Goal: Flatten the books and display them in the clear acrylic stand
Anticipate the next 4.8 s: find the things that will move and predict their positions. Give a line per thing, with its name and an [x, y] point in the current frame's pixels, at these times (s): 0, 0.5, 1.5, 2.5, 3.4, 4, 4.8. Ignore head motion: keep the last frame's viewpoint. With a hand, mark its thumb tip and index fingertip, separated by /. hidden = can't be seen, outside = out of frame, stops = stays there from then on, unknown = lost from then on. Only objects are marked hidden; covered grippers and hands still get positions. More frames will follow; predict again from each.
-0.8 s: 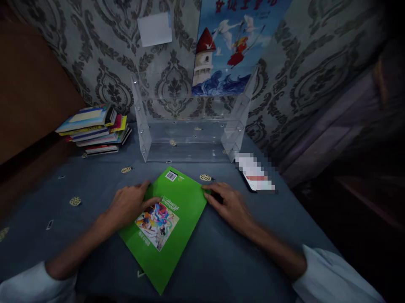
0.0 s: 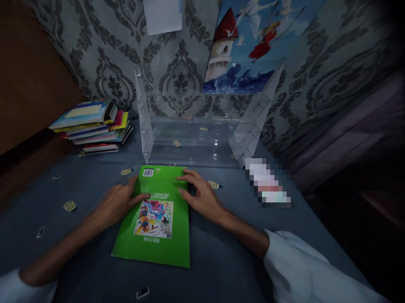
green Journey to the West book: [156, 213] [159, 204] [159, 204] [159, 204] [158, 204] [158, 200] [155, 204]
left hand: [146, 192]/[140, 180] [149, 184]/[145, 173] [184, 175]/[187, 167] [185, 176]/[187, 169] [183, 177]/[187, 168] [178, 203]/[186, 190] [171, 257]/[180, 238]
right hand: [179, 189]/[174, 179] [186, 189]/[179, 181] [191, 188]/[181, 182] [190, 189]/[180, 183] [189, 191]/[178, 183] [191, 189]/[181, 179] [187, 190]/[180, 179]

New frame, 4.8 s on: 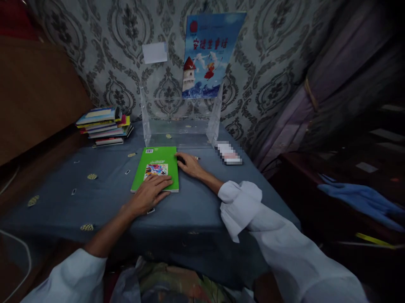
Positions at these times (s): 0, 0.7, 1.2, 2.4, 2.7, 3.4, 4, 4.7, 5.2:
green Journey to the West book: [157, 168] [157, 169] [157, 169] [159, 167] [159, 169] [159, 170] [159, 168] [158, 168] [159, 179]
left hand: [170, 191]/[175, 183] [170, 190]/[172, 180] [168, 187]/[172, 180] [170, 163]/[174, 159] [173, 153]/[177, 149] [172, 154]/[177, 150] [165, 163]/[170, 157] [159, 159]/[162, 154] [159, 167]/[163, 161]
right hand: [179, 162]/[173, 156] [178, 162]/[171, 157] [175, 167]/[172, 160] [174, 191]/[173, 161] [175, 191]/[174, 164] [174, 162]/[173, 153] [173, 165]/[172, 153] [172, 193]/[167, 173] [177, 220]/[169, 188]

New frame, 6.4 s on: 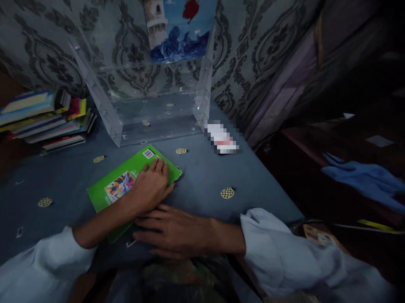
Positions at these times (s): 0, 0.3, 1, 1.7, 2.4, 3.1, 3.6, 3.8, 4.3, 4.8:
green Journey to the West book: [130, 185] [131, 184] [135, 188] [141, 199] [141, 184] [138, 132] [148, 131] [150, 127] [156, 130] [159, 46]
left hand: [172, 181]/[167, 164] [172, 178]/[168, 169] [135, 173]/[134, 161] [128, 182]/[129, 168] [120, 164]/[127, 163] [100, 122]/[119, 125] [111, 119]/[125, 112] [112, 116]/[127, 112] [119, 113]/[132, 110] outside/[119, 4]
right hand: [149, 253]/[135, 237] [162, 238]/[153, 228] [162, 222]/[149, 211] [167, 248]/[159, 202] [171, 208]/[159, 190] [163, 109]/[158, 118] [167, 98]/[164, 108] [166, 94]/[162, 101] [167, 103]/[170, 109] outside/[183, 16]

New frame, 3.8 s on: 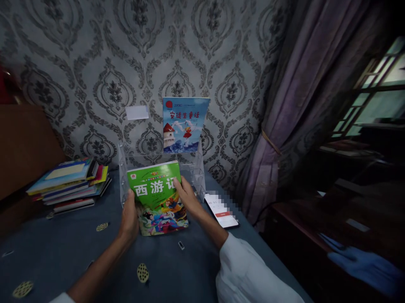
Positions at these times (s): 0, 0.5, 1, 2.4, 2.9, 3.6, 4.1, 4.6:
green Journey to the West book: [158, 199] [163, 202] [172, 156] [182, 131] [181, 141] [184, 144] stops
left hand: [131, 188]/[142, 184] [136, 186]/[146, 183] [142, 137]/[155, 139] [156, 120]/[167, 121] [161, 129]/[164, 132] [166, 137]/[167, 133] stops
right hand: [173, 178]/[169, 179] [174, 184]/[175, 186] [188, 143]/[185, 144] [199, 119]/[196, 122] [197, 128]/[197, 132] [200, 133]/[200, 129] [200, 133]/[197, 135] [201, 132]/[197, 133]

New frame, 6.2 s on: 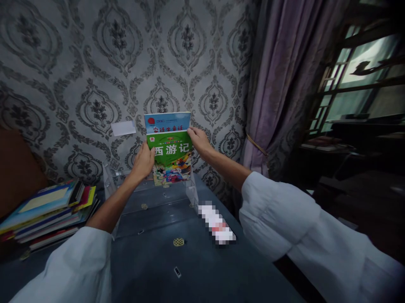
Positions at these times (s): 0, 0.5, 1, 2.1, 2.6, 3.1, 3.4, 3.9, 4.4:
small blue book with fish cover: [37, 203] [37, 203] [37, 203] [34, 208] [38, 207] [33, 233] [42, 299] outside outside
right hand: [187, 128]/[182, 131] [189, 136]/[184, 139] [189, 147]/[185, 150] [156, 257]/[152, 256] [158, 260]/[153, 264] [158, 261]/[153, 263] [158, 263]/[152, 264] [154, 285]/[145, 278] outside/[140, 292]

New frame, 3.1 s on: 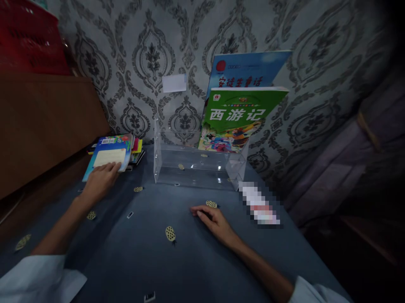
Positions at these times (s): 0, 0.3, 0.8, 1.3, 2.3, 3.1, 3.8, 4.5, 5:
small blue book with fish cover: [109, 159] [117, 200] [147, 233] [189, 239] [190, 232] [193, 236] [192, 273] [223, 212] [213, 214]
left hand: [117, 172]/[121, 166] [117, 216]/[128, 207] [146, 267]/[161, 250] [158, 269]/[184, 265] [156, 229]/[161, 208] [170, 240]/[173, 218] [172, 257]/[175, 245] [188, 199]/[191, 198] [188, 204]/[187, 210]
right hand: [195, 211]/[189, 210] [195, 212]/[188, 210] [191, 224]/[183, 217] [186, 247]/[178, 224] [199, 210]/[195, 196] [188, 261]/[187, 226] outside [236, 203]/[231, 201] [221, 199]/[217, 196]

